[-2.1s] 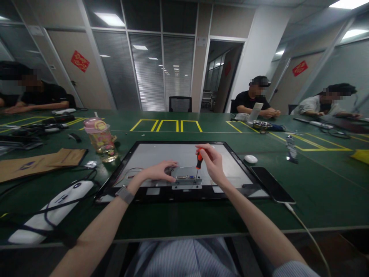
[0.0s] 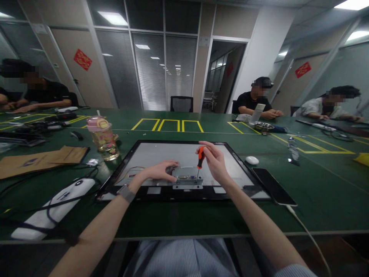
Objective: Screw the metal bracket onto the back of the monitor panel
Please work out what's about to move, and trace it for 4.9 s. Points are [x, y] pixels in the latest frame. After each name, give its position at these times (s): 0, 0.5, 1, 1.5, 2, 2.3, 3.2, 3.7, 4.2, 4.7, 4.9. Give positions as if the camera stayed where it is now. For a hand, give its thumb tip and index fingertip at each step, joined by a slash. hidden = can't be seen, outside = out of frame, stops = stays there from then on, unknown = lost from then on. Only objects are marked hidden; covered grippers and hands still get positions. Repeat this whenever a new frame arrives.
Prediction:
right hand: [204, 148]/[199, 146] [206, 146]/[201, 148] [203, 149]/[200, 150] [204, 148]/[199, 147] [205, 148]/[200, 144] [199, 152]/[198, 146] [200, 151]/[198, 147] [198, 155]/[196, 150] [201, 153]/[198, 150] [200, 154]/[196, 148] [203, 153]/[197, 145]

